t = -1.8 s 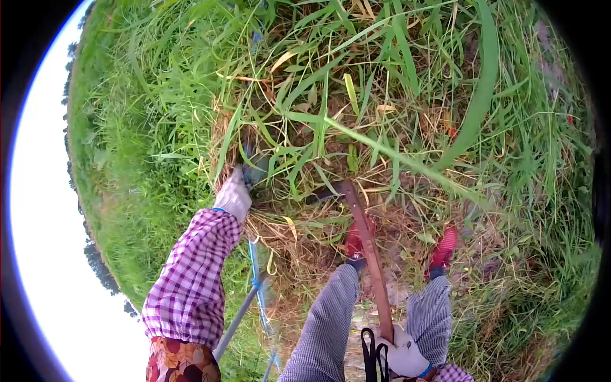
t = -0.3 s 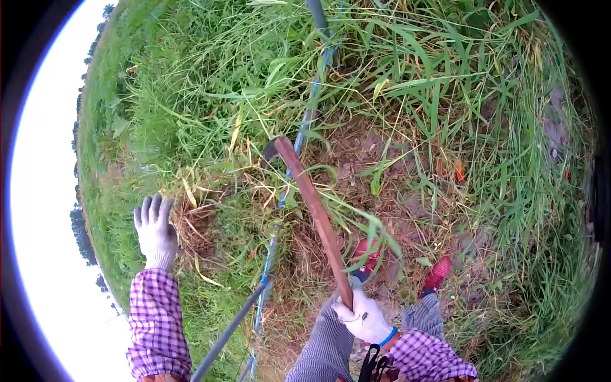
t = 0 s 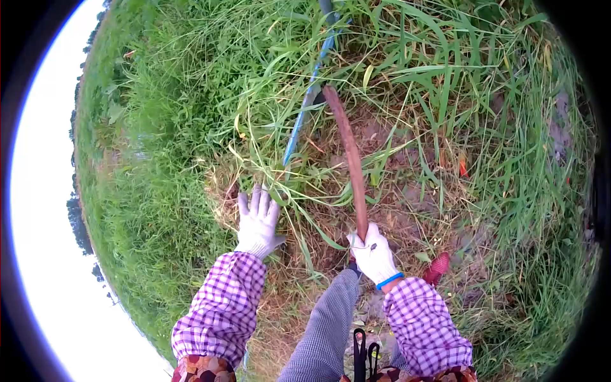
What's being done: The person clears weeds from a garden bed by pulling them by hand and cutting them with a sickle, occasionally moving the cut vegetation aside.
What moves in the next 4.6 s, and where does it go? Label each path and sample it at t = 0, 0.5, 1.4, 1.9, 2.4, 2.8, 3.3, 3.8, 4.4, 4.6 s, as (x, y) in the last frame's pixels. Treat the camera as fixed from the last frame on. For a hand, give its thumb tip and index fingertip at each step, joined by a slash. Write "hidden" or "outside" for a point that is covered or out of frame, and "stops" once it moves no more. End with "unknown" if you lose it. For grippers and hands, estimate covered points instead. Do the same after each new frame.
sickle with wooden handle: (352, 158) (343, 240) (416, 93) (379, 137) (386, 180) (327, 198) (435, 206) (392, 182) (455, 197) (441, 147)
left hand: (282, 237)/(272, 191) (299, 223)/(302, 186) (216, 278)/(204, 258) (279, 321)/(270, 308) (266, 300)/(258, 287) (288, 326)/(281, 314) (311, 321)/(303, 305) (362, 319)/(361, 301) (360, 314)/(359, 297) (360, 314)/(358, 297)
right hand: (349, 239)/(361, 238) (362, 318)/(373, 315) (392, 174)/(400, 176) (375, 222)/(384, 226) (384, 290)/(389, 289) (357, 291)/(376, 285) (413, 255)/(414, 259) (377, 198)/(380, 206) (437, 231)/(439, 238) (414, 155)/(413, 166)

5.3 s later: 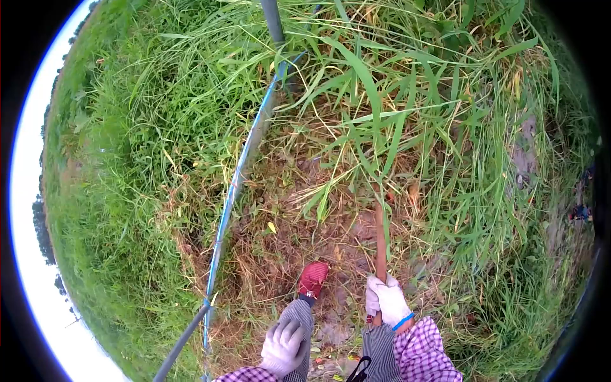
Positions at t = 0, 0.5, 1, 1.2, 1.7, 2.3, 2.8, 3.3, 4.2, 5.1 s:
sickle with wooden handle: (381, 239) (330, 163) (383, 194) (336, 152) (335, 144) (334, 151) (340, 142) (383, 253) (427, 248) (332, 96)
bunch of long green grass: hidden hidden hidden hidden hidden hidden hidden (393, 128) (402, 123) (394, 100)
left hand: (304, 345)/(303, 329) (296, 348)/(292, 331) (303, 345)/(302, 328) (299, 345)/(294, 327) (298, 348)/(292, 332) (301, 350)/(294, 334) (301, 349)/(295, 333) (310, 348)/(309, 332) stops
right hand: (368, 275)/(372, 279) (315, 170)/(317, 180) (367, 230)/(370, 234) (333, 152)/(331, 166) (326, 150)/(330, 161) (330, 160)/(333, 170) (335, 172)/(340, 183) (380, 311)/(384, 314) (440, 332)/(453, 324) (375, 190)/(388, 177)

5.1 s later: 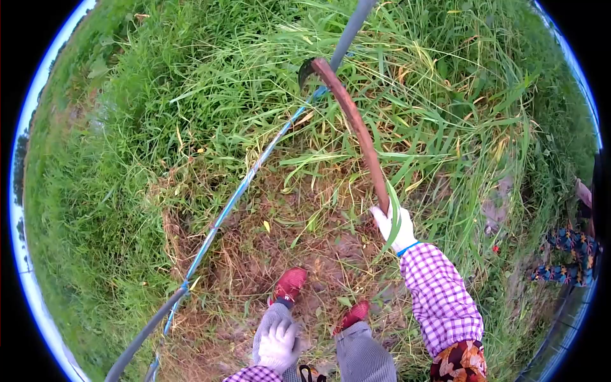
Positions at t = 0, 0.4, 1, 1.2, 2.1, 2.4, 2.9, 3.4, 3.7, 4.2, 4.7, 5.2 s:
sickle with wooden handle: (360, 129) (356, 149) (518, 272) (505, 247) (504, 223) (443, 240) (518, 270) (531, 283) (530, 235) (469, 207) (467, 225) (495, 244)
bunch of long green grass: (411, 143) (411, 143) (473, 175) (457, 160) (457, 161) (440, 162) (440, 162) (440, 162) (440, 162) (419, 139) (432, 150) (387, 128)
left hand: (298, 339)/(297, 324) (298, 340)/(297, 327) (300, 336)/(302, 321) (298, 335)/(300, 320) (300, 336)/(303, 322) (301, 337)/(305, 321) (303, 340)/(302, 322) (339, 324)/(333, 302) (351, 282)/(348, 255) (444, 157)/(441, 135) (488, 182)/(488, 141) (438, 147)/(431, 131)
right hand: (375, 209)/(386, 202) (386, 213)/(395, 207) (513, 329)/(521, 324) (503, 310)/(510, 308) (518, 263)/(525, 258) (488, 278)/(491, 273) (497, 325)/(494, 326) (516, 291)/(512, 299) (512, 233)/(510, 242) (455, 270)/(451, 275) (458, 291)/(456, 295) (479, 288)/(472, 292)

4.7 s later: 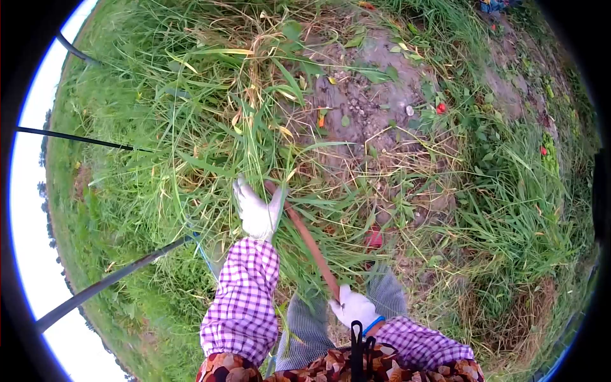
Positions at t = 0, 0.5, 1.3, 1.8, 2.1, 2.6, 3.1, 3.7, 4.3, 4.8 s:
sickle with wooden handle: (305, 237) (380, 183) (297, 275) (253, 268) (378, 207) (381, 214) (431, 225) (433, 213) (290, 128) (361, 98)
bunch of long green grass: (258, 186) (246, 182) (245, 200) (198, 178) (189, 164) (194, 174) (207, 166) (173, 157) (161, 156) (156, 70)
left hand: (280, 190)/(238, 174) (253, 186)/(240, 183) (274, 223)/(248, 209) (193, 206)/(191, 197) (183, 198)/(173, 181) (194, 204)/(181, 191) (215, 207)/(198, 195) (166, 183)/(161, 180) (178, 198)/(166, 187) (249, 98)/(227, 80)
right hand: (331, 300)/(344, 294) (362, 275)/(366, 276) (328, 287)/(330, 291) (293, 337)/(293, 337) (364, 286)/(367, 287) (379, 267)/(383, 270) (431, 265)/(428, 268) (417, 256)/(416, 264) (273, 205)/(280, 215) (353, 145)/(359, 153)

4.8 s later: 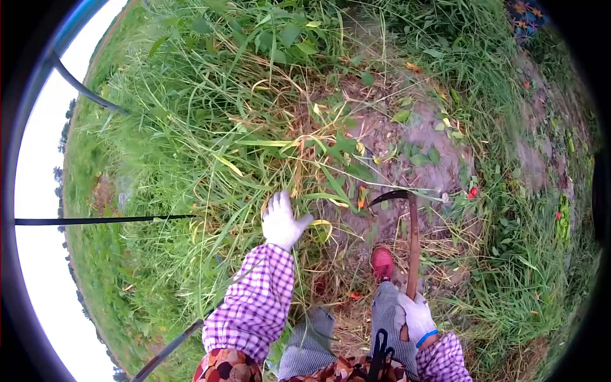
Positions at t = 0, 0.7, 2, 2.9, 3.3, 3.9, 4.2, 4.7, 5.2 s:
sickle with wooden handle: (414, 246) (427, 225) (346, 190) (388, 185) (318, 205) (325, 206) (325, 203) (425, 242) (394, 283)
bunch of yellowed grass stalks: (296, 162) (280, 152) (238, 151) (256, 157) stops
pepper plant with green peppers: (336, 167) (336, 167) (336, 167) (284, 153) (273, 169) (266, 168) (264, 169) (251, 196) (248, 223)
left hand: (308, 219)/(283, 191) (293, 196)/(295, 191) (206, 207)/(198, 209) (289, 170)/(286, 156) (293, 202)/(285, 184) (287, 201)/(281, 183) (281, 194)/(276, 181) (281, 220)/(277, 207) (240, 266)/(234, 260)
right hand: (400, 295)/(402, 299) (408, 288)/(411, 290) (336, 215)/(339, 224) (363, 209)/(359, 216) (305, 237)/(304, 244) (318, 232)/(320, 240) (322, 242)/(324, 250) (408, 276)/(404, 282) (384, 323)/(383, 330)

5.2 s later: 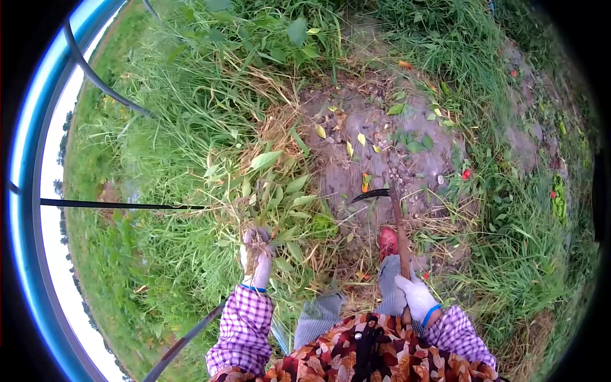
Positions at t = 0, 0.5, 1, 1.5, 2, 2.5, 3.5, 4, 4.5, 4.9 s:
sickle with wooden handle: (401, 239) (338, 212) (430, 210) (441, 247) (482, 259) (395, 283) (533, 320) (487, 259) (437, 159) (374, 170)
pepper plant with green peppers: (272, 201) (270, 214) (154, 310) (47, 209) hidden hidden hidden hidden hidden hidden
left hand: (267, 237)/(262, 232) (270, 257)/(259, 255) (149, 339)/(130, 337) unknown
right hand: (397, 275)/(397, 282) (356, 247)/(366, 243) (418, 261)/(421, 270) (430, 283)/(430, 296) (449, 307)/(445, 310) (428, 313)/(428, 301) (517, 312)/(512, 318) (471, 277)/(472, 286) (429, 194)/(434, 203) (370, 208)/(376, 213)

